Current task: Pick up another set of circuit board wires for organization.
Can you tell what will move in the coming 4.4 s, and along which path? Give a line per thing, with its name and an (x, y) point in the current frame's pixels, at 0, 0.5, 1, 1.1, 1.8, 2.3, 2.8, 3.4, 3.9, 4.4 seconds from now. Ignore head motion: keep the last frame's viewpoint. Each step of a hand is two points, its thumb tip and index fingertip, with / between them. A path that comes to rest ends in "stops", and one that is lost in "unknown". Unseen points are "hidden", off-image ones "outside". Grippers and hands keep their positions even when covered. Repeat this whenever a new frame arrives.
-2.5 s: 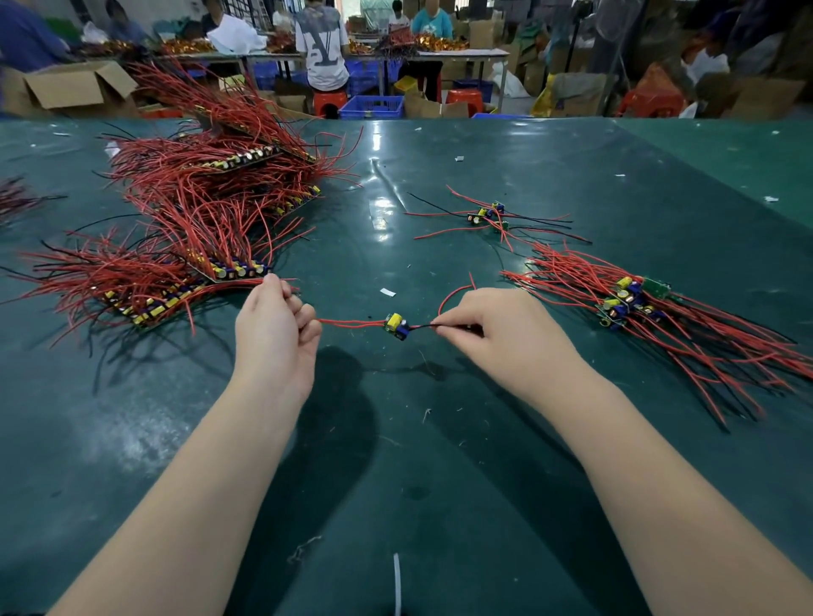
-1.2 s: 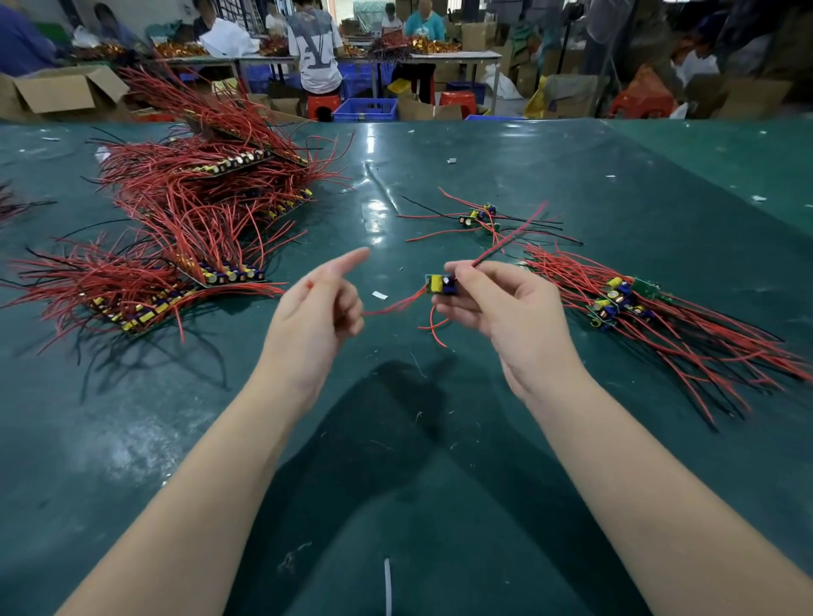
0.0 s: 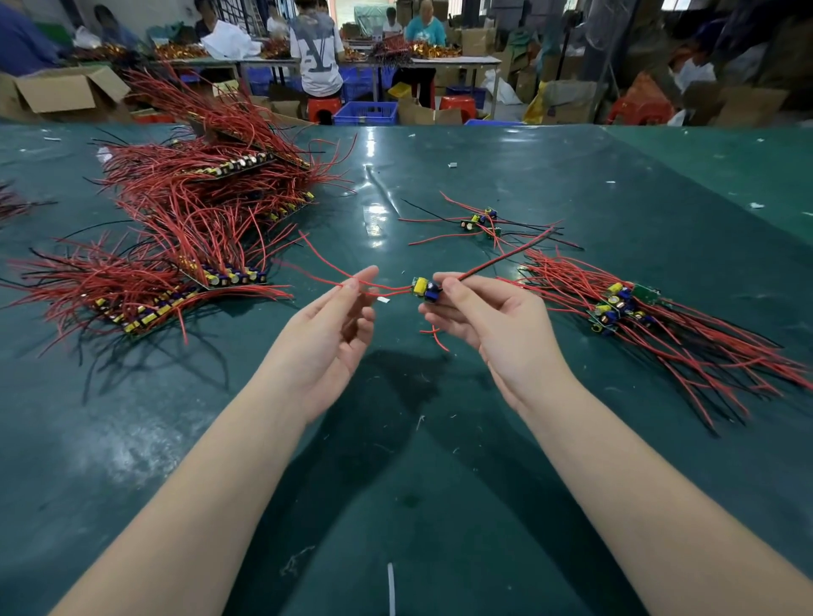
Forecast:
small circuit board with red and black wires: (427, 290) (426, 289) (435, 284) (434, 285) (437, 276) (437, 281) (422, 281) (407, 299) (410, 299) (397, 289)
left hand: (356, 280)/(377, 270) (357, 281)/(364, 281) (334, 279)/(338, 270) (320, 269)/(333, 267) (312, 268)/(330, 265) (304, 271)/(325, 266) (390, 279)/(410, 282) (399, 301)/(407, 289) (403, 307)/(410, 290) (391, 293)/(396, 281)
right hand: (449, 284)/(433, 280) (447, 287)/(433, 283) (456, 282)/(441, 280) (456, 283)/(442, 282) (456, 277)/(447, 274) (456, 280)/(444, 278) (444, 280)/(430, 276) (437, 291)/(440, 280) (435, 301)/(438, 295) (454, 278)/(455, 271)

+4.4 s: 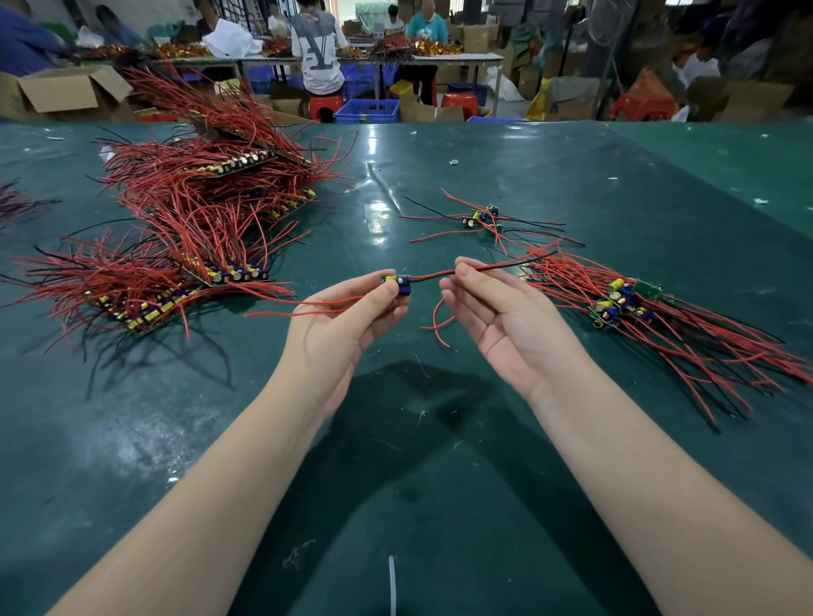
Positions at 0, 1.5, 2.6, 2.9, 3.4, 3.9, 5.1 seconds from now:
small circuit board with red and black wires: (398, 285) (384, 280) (427, 280) (432, 282) (423, 298) (437, 289) (440, 293)
left hand: (391, 289)/(396, 277) (375, 282)/(384, 274) (368, 282)/(376, 272) (369, 276)/(382, 275) (342, 275)/(357, 274) (342, 268)/(342, 260) (315, 261)/(312, 257)
right hand: (454, 274)/(455, 267) (515, 236)/(515, 241) (451, 283)/(444, 271) (441, 295)/(433, 280) (430, 308)/(424, 294) (443, 299)/(437, 289) (446, 303)/(442, 289)

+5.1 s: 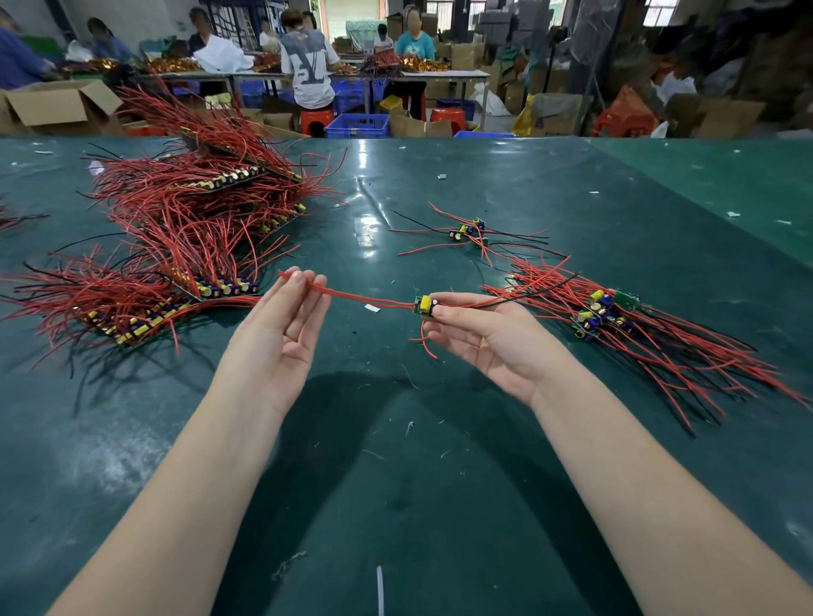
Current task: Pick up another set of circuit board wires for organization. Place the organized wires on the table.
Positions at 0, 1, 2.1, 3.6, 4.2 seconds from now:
small circuit board with red and black wires: (426, 305) (418, 302) (607, 299) hidden hidden
panel of joined circuit boards with wires: (220, 287) (220, 287) (220, 287) (204, 287) (201, 287)
left hand: (303, 275)/(300, 271) (311, 284)/(316, 285) (309, 299)/(320, 282) (264, 308)/(234, 290) (227, 289)/(183, 290)
right hand: (432, 315)/(427, 302) (425, 314)/(418, 301) (601, 289)/(601, 289) (503, 302)/(494, 283) (488, 301)/(478, 286)

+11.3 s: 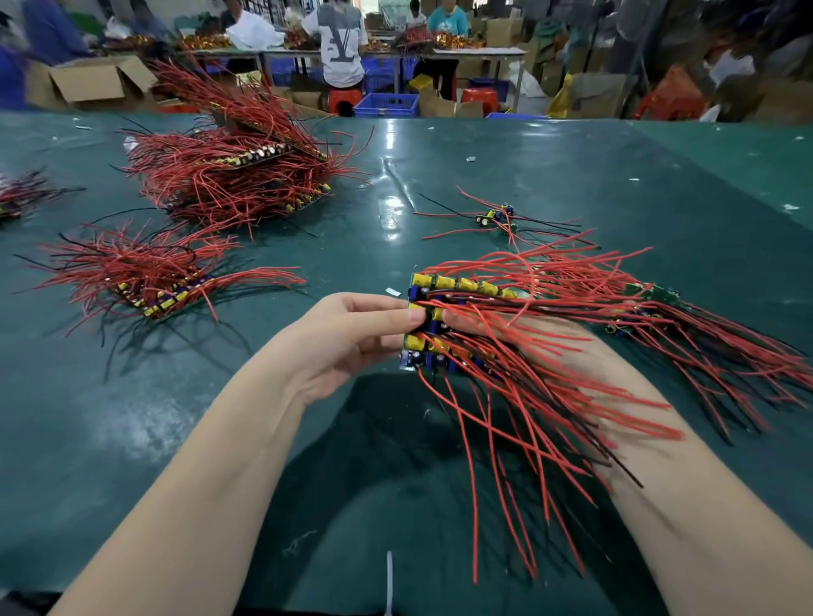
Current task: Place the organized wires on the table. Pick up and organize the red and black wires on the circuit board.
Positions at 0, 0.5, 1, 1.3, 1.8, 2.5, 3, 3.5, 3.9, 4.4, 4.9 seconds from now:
panel of joined circuit boards with wires: (451, 324) (414, 315) (384, 307) (287, 284) (261, 306) stops
small circuit board with red and black wires: hidden (343, 271) (244, 240) (224, 234) (310, 240) (413, 271) (420, 285) (431, 277) (427, 279) (413, 287) (418, 283)
small circuit board with red and black wires: hidden (329, 229) (199, 230) (154, 208) (263, 238) (356, 272) (363, 282) (372, 274) (369, 277) hidden hidden
left hand: (423, 324)/(432, 324) (335, 239)/(347, 249) (219, 219)/(227, 226) (191, 209)/(200, 213) (289, 230)/(290, 238) (393, 270)/(391, 269) (399, 279)/(401, 284) (385, 265)/(390, 274) (340, 245)/(362, 282) (400, 277)/(404, 274) (402, 272)/(405, 270)

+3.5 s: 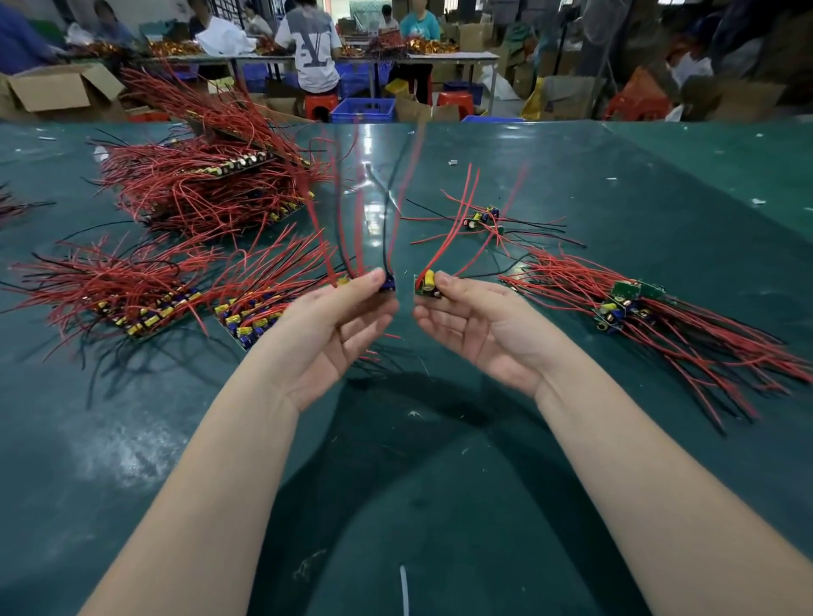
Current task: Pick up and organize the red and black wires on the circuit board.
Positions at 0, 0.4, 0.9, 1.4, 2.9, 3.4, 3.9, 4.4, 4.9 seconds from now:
small circuit board with red and black wires: (431, 283) (425, 285) (411, 294) (415, 290) (401, 285) (422, 282) stops
small circuit board with red and black wires: (371, 283) (365, 285) hidden hidden hidden hidden (370, 320) hidden hidden
left hand: (383, 273)/(389, 282) (335, 255)/(358, 291) (397, 284)/(402, 282) (399, 279)/(403, 277) (379, 285)/(385, 276) (401, 278)/(403, 272) (405, 285)/(408, 280) (400, 281)/(403, 274) (392, 281)/(390, 276)
right hand: (437, 281)/(421, 289) (426, 282)/(419, 291) (413, 290)/(409, 291) (428, 289)/(425, 284) (419, 286)/(419, 284) (433, 284)/(433, 280) (440, 277)/(438, 277) (446, 270)/(444, 273) (443, 279)/(447, 273)

